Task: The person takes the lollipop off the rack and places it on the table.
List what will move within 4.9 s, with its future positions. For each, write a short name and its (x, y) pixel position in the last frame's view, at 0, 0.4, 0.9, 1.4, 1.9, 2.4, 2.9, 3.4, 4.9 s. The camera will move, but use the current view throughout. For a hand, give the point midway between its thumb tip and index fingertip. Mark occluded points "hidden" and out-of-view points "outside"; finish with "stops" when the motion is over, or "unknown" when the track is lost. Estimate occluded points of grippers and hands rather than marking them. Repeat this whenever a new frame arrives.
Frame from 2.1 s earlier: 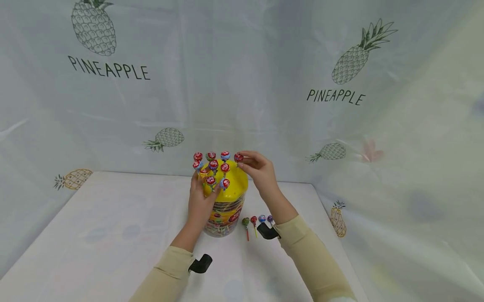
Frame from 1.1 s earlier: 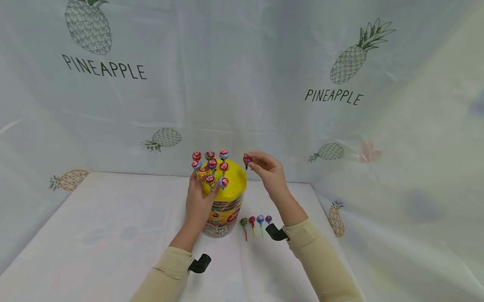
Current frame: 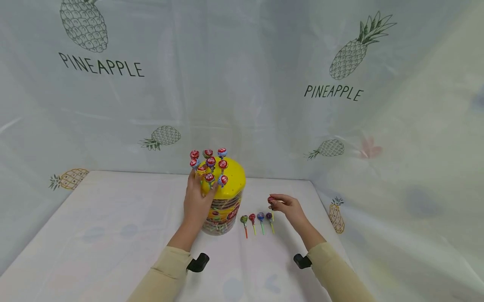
lollipop tub with yellow rack lid: (222, 198) (220, 199) (216, 201) (214, 203) stops
dark red lollipop: (271, 200) (276, 208) (278, 215) stops
blue lollipop: (223, 180) (223, 180) (223, 180) (223, 180) (223, 180) (223, 180) (223, 180) (223, 180) (244, 184)
left hand: (209, 176) (210, 183) (207, 186) (204, 192) (191, 202) (185, 187) (192, 183) (199, 180) (201, 177)
right hand: (273, 200) (278, 209) (279, 218) (278, 219) (278, 218) (280, 207) (267, 188) (243, 183) (244, 184)

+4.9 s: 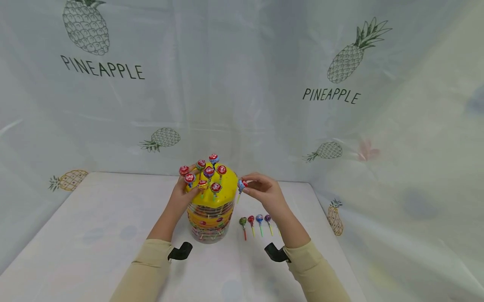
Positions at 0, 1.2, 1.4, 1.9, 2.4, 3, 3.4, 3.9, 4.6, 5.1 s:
blue lollipop: (242, 185) (272, 206) (276, 207) (284, 213) (285, 217) stops
right hand: (243, 186) (275, 206) (279, 208) (286, 216) (287, 219) stops

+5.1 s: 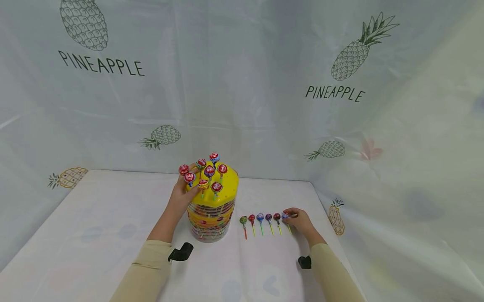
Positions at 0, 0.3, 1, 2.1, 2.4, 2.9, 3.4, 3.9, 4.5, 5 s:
lollipop tub with yellow rack lid: (212, 205) (212, 205) (208, 207) (201, 211) (199, 211) stops
orange lollipop: (222, 169) (222, 169) (222, 169) (222, 169) (222, 169) (211, 170) (211, 169) (228, 166) (243, 185) (244, 204)
left hand: (199, 177) (199, 177) (197, 181) (187, 193) (185, 196) (184, 202) (186, 195) (190, 191) stops
right hand: (286, 219) (286, 219) (289, 210) (232, 183) (223, 179) (215, 174) (213, 172) (232, 166) (245, 186) (247, 204)

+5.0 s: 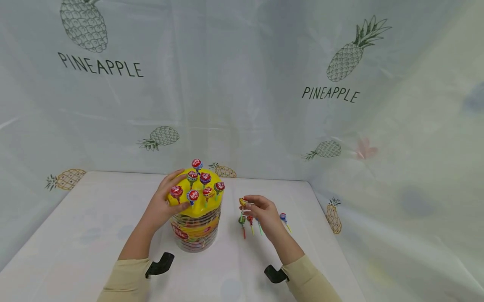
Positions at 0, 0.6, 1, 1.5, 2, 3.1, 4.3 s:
lollipop tub with yellow rack lid: (196, 211) (196, 211) (196, 210) (195, 210) (195, 211) (196, 210) (206, 206)
orange lollipop: (243, 203) (244, 221) (246, 229) (248, 239) (247, 241) stops
left hand: (188, 190) (188, 190) (188, 191) (188, 190) (188, 191) (188, 190) (201, 185)
right hand: (245, 203) (246, 221) (246, 231) (248, 241) (248, 246) (247, 247) (246, 240)

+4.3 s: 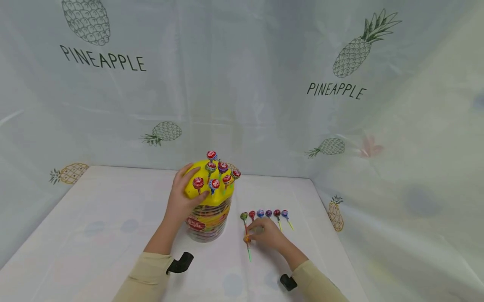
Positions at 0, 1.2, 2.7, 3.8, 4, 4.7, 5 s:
green lollipop: (236, 174) (243, 170) (253, 188) (257, 223) (258, 226) (259, 233) (258, 234)
right hand: (248, 236) (243, 175) (255, 189) (259, 224) (260, 225) (259, 236) (258, 238)

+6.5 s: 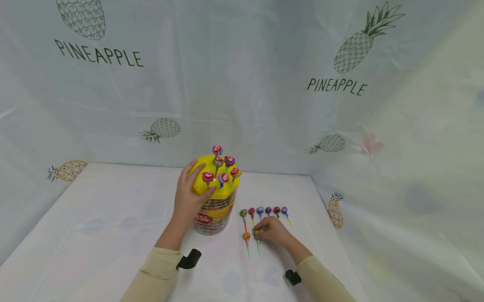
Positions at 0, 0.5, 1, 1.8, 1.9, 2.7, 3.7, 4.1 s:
lollipop tub with yellow rack lid: (215, 195) (214, 196) (210, 198) (207, 201) stops
orange lollipop: (236, 173) (236, 173) (236, 173) (236, 173) (236, 173) (233, 173) (252, 174) (260, 189)
left hand: (210, 177) (209, 178) (207, 182) (205, 187) (205, 188) (203, 190) (211, 186) (211, 185)
right hand: (255, 237) (255, 238) (255, 236) (251, 192) (250, 189) (236, 175) (251, 174) (259, 190)

